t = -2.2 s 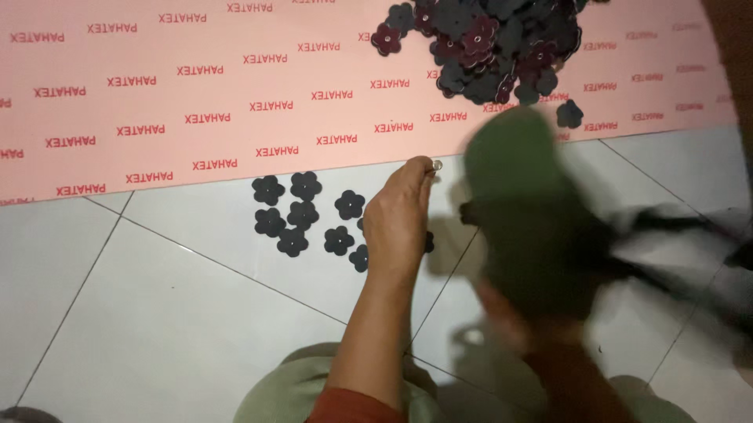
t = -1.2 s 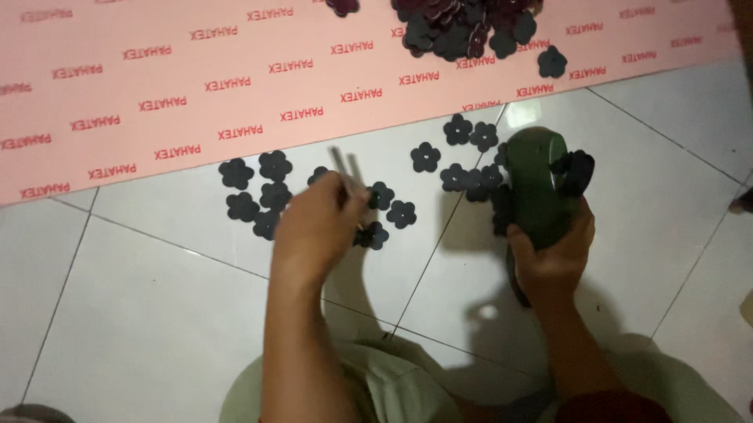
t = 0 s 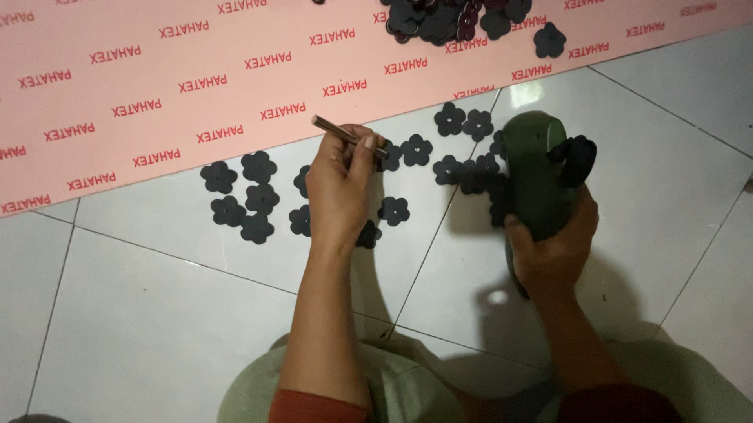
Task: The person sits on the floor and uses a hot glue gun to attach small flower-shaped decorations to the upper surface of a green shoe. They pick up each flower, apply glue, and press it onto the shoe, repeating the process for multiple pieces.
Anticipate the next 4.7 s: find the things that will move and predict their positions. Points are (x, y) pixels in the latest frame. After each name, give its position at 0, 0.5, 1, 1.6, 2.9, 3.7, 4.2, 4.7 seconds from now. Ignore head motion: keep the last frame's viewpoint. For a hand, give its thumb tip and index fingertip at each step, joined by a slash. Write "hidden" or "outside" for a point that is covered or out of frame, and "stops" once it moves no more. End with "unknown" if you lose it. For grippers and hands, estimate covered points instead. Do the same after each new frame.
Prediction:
green shoe with black strap: (539, 182) (538, 182) (538, 182) (534, 182) (554, 167) (571, 167) stops
metal punch rod: (348, 135) (348, 135) (356, 135) (397, 147) (421, 144) (361, 141) (371, 145) (373, 146)
black flower cutout: (415, 149) (415, 149) (415, 149) (415, 149) (426, 145) (433, 149) stops
black flower cutout: (389, 155) (389, 155) (390, 155) hidden hidden (426, 166) stops
black flower cutout: (394, 210) (394, 210) (394, 210) (394, 210) hidden (401, 174) stops
left hand: (368, 136)/(372, 138) (369, 138)/(373, 139) (377, 139)/(377, 141) (398, 149)/(393, 143) (430, 168)/(426, 160) (384, 148)/(386, 150) (393, 155)/(394, 155) (392, 153)/(393, 153)
right hand: (513, 223)/(575, 182) (512, 223)/(575, 181) (512, 223)/(576, 181) (505, 221)/(567, 173) (522, 197)/(582, 150) (534, 195)/(606, 161) stops

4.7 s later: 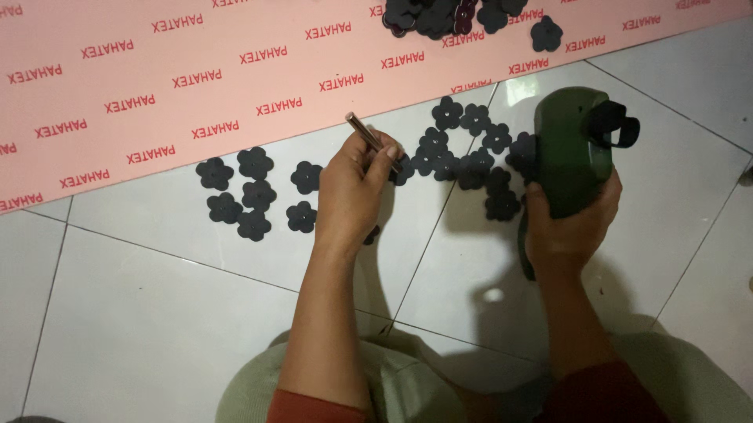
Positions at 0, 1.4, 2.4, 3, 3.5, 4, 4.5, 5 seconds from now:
green shoe with black strap: (571, 160) (572, 159) (477, 187) (531, 169) (580, 152) stops
metal punch rod: (372, 141) (383, 141) hidden (428, 145) (248, 150) (327, 121) (305, 122) (310, 123)
black flower cutout: (306, 177) (306, 177) (306, 177) (306, 177) (306, 177) (356, 133) stops
left hand: (391, 148)/(392, 149) (402, 155)/(400, 155) (413, 158)/(410, 147) (424, 161)/(429, 143) (267, 170)/(260, 180) (348, 137)/(346, 149) (326, 119)/(331, 119) (332, 118)/(334, 124)
right hand: (534, 191)/(606, 160) (532, 192)/(606, 166) (455, 250)/(503, 184) (493, 223)/(558, 162) (542, 179)/(597, 146) (538, 181)/(594, 155) (537, 183)/(598, 163) (539, 180)/(598, 157)

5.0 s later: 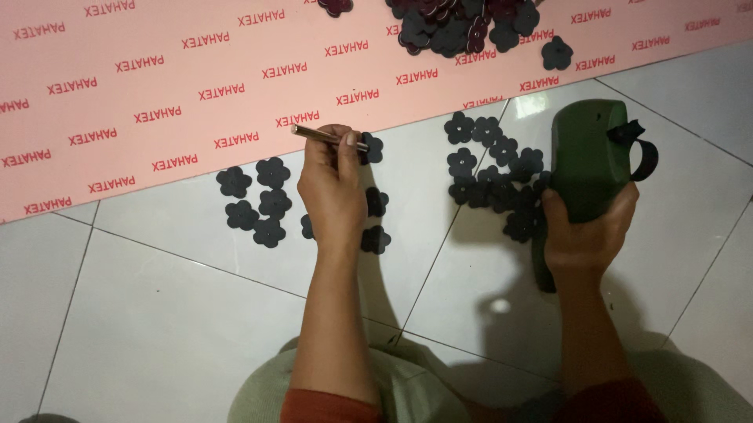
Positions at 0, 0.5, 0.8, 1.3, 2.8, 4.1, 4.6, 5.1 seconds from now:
green shoe with black strap: (588, 168) (589, 169) (590, 169) (574, 170) (588, 177) (588, 174) (589, 175) (668, 183)
metal punch rod: (328, 137) (331, 136) (337, 134) (367, 135) (363, 179) (351, 140) (368, 138) (398, 143)
black flower cutout: (372, 147) (372, 148) (373, 148) hidden (459, 154) stops
black flower cutout: (376, 201) (376, 201) (376, 201) hidden (379, 196) (389, 157) (393, 157) hidden
left hand: (349, 133)/(351, 138) (351, 136)/(353, 141) (357, 138)/(358, 143) (369, 143)/(367, 134) (372, 202)/(366, 212) (375, 141)/(377, 144) (384, 145)/(385, 148) (395, 149)/(393, 140)
right hand: (549, 195)/(608, 174) (550, 196)/(609, 178) (549, 197)/(610, 178) (528, 231)/(597, 176) (550, 199)/(605, 177) (550, 199)/(606, 181) (549, 199)/(611, 180) (534, 245)/(533, 229)

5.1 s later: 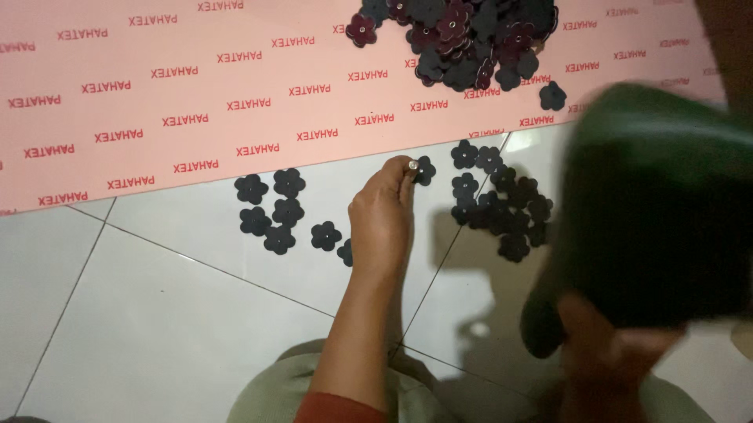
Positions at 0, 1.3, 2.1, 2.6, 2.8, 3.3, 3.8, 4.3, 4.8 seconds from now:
green shoe with black strap: (653, 217) (587, 199) (590, 200) (591, 200) (591, 200) (592, 200) (593, 200) (590, 200) (610, 228)
metal punch rod: (413, 167) (293, 198) (349, 163) (351, 157) (353, 157) (352, 157) (355, 155) (380, 159) (395, 160)
black flower cutout: (326, 236) (332, 234) (382, 197) (388, 177) (388, 176) (387, 175) (387, 174) hidden hidden
left hand: (411, 172)/(408, 164) (306, 226)/(297, 237) (371, 168)/(372, 170) (372, 158)/(373, 156) (375, 160)/(375, 160) (374, 159)/(373, 157) (377, 161)/(375, 160) (388, 170)/(389, 164) (392, 164)/(390, 158)
right hand: (535, 266)/(537, 251) (554, 216)/(609, 195) (553, 224)/(610, 208) (556, 224)/(612, 208) (554, 221)/(610, 208) (555, 225)/(613, 208) (554, 223)/(614, 211) (553, 224)/(610, 205) (465, 265)/(503, 220)

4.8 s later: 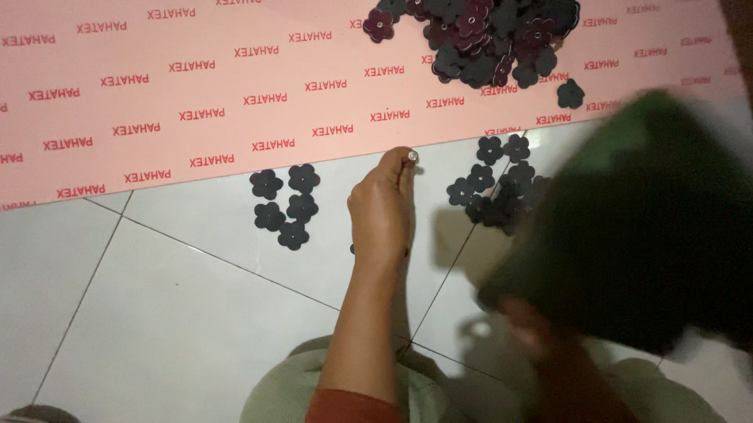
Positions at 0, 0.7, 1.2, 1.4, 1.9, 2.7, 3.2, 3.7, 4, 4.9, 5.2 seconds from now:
green shoe with black strap: (635, 229) (514, 185) (625, 192) (626, 189) (625, 188) (628, 187) (627, 187) (628, 187) (620, 185) (534, 189) (474, 184)
metal punch rod: (412, 157) (410, 153) (409, 195) (403, 230) (403, 194) (336, 155) (339, 159) (343, 158) (370, 162) (404, 155) (408, 143)
black flower cutout: hidden hidden hidden (404, 253) (395, 225) (380, 177) (379, 177) (381, 176) hidden hidden hidden
left hand: (409, 161)/(406, 155) (410, 165)/(406, 156) (423, 220)/(412, 229) (406, 256)/(393, 259) (409, 222)/(398, 231) (359, 156)/(364, 154) (359, 161)/(364, 160) (364, 162)/(368, 164) (382, 167)/(386, 166) (399, 162)/(397, 152) (402, 166)/(400, 155)
right hand: (483, 264)/(525, 219) (481, 242)/(541, 194) (586, 210)/(646, 200) (585, 209)/(645, 200) (585, 215)/(648, 204) (586, 220)/(651, 208) (585, 216)/(650, 209) (584, 210)/(657, 209) (571, 214)/(642, 199) (450, 256)/(506, 180) (454, 240)/(510, 182)

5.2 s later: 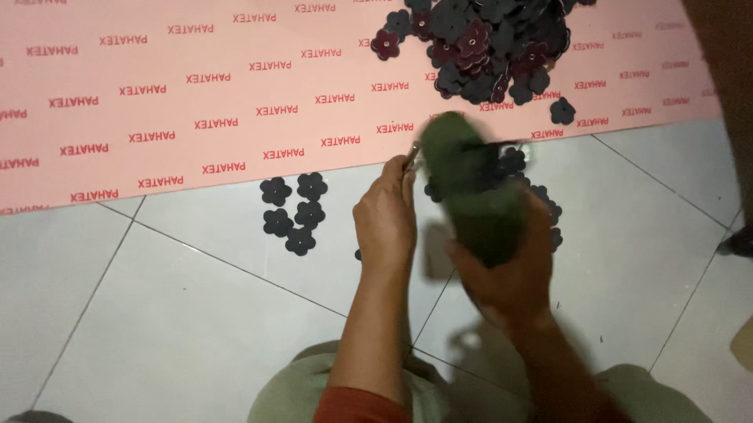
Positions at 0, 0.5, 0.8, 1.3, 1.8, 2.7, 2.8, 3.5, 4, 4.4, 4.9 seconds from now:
green shoe with black strap: (476, 194) (573, 208) (496, 211) (537, 235) (612, 291) (611, 280) stops
metal punch rod: (413, 155) (329, 151) (314, 149) (387, 155) (432, 156) (160, 213) (174, 237) (190, 250) (190, 247) (186, 249) (200, 249)
bunch of black flower cutouts: (532, 194) (532, 194) (532, 194) (532, 194) (532, 194) (532, 194) (532, 194) (532, 194) (531, 211) (559, 213) (559, 213)
left hand: (408, 177)/(406, 166) (357, 153)/(361, 145) (342, 164)/(349, 156) (392, 168)/(394, 158) (434, 182)/(439, 170) (169, 204)/(153, 199) (196, 236)/(162, 230) (200, 241)/(173, 227) (194, 245)/(171, 230) (193, 250)/(171, 230) (190, 252)/(180, 228)
right hand: (457, 247)/(510, 192) (531, 238)/(577, 205) (465, 257)/(511, 211) (516, 275)/(544, 244) (591, 309)/(625, 288) (472, 296)/(474, 267) (473, 296)/(475, 268) (470, 290)/(471, 264) (458, 207)/(462, 167) (487, 251)/(487, 235) (435, 280)/(433, 272)

